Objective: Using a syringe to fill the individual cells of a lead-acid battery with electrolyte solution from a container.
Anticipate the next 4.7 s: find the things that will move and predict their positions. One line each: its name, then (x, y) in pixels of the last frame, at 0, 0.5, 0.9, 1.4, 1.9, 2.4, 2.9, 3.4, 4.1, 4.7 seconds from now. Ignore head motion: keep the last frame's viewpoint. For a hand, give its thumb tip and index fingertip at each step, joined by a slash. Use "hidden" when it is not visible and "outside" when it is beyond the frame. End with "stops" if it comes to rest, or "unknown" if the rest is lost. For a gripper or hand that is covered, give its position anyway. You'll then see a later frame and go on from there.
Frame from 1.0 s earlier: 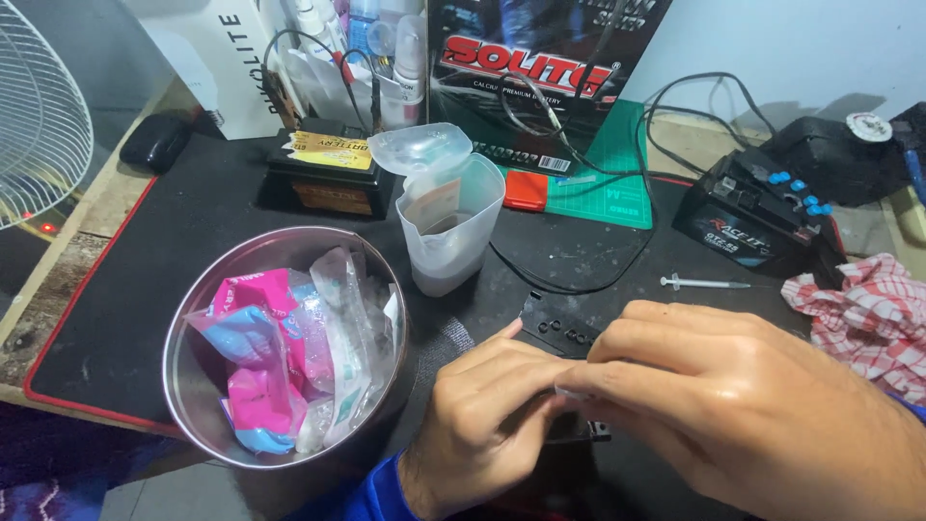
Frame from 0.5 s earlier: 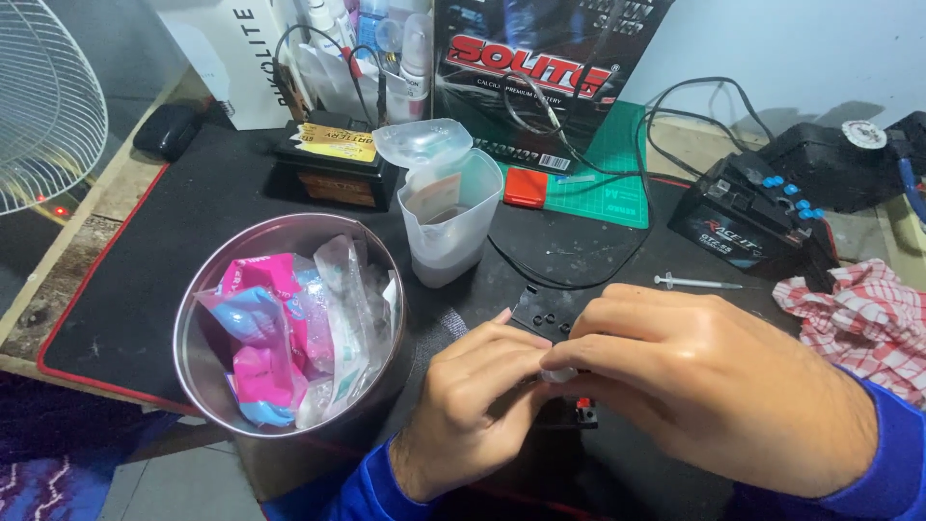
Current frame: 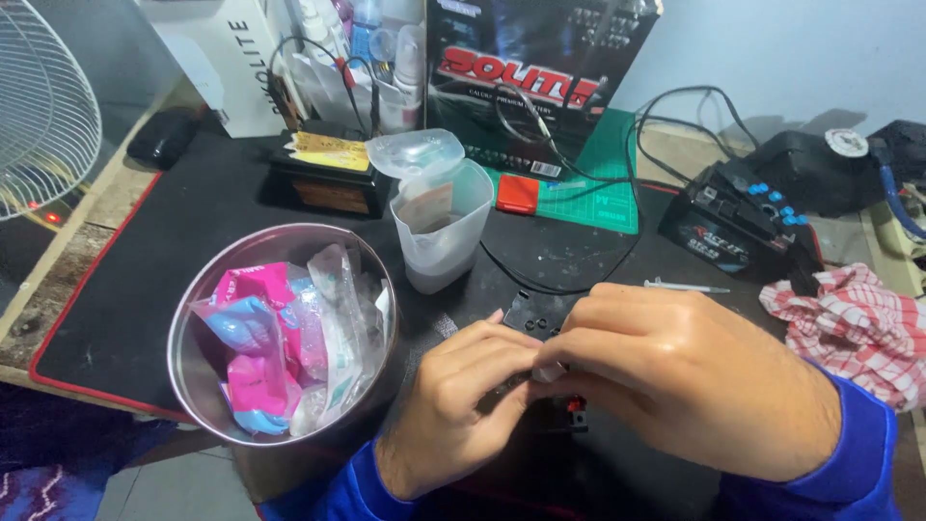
clear plastic syringe with white plunger: (548, 372) (559, 371) (559, 372) (558, 372) (559, 375) (570, 371) (562, 372) (569, 375) (577, 377) (577, 378)
left hand: (534, 378)/(547, 369) (536, 376)/(551, 367) (543, 375)/(552, 369) (538, 373)/(548, 371) (537, 369)/(549, 372) (544, 375)/(558, 372) (538, 380)/(540, 348) (572, 386)/(549, 405) (547, 386)/(580, 388) (550, 383)/(550, 343)
right hand: (547, 382)/(547, 373) (551, 381)/(569, 372) (550, 385)/(562, 371) (550, 380)/(564, 371) (595, 372)/(579, 387) (596, 351)/(592, 350) (597, 373)/(573, 362) (603, 364)/(577, 370) (605, 359)/(597, 362) (601, 373)/(593, 374)

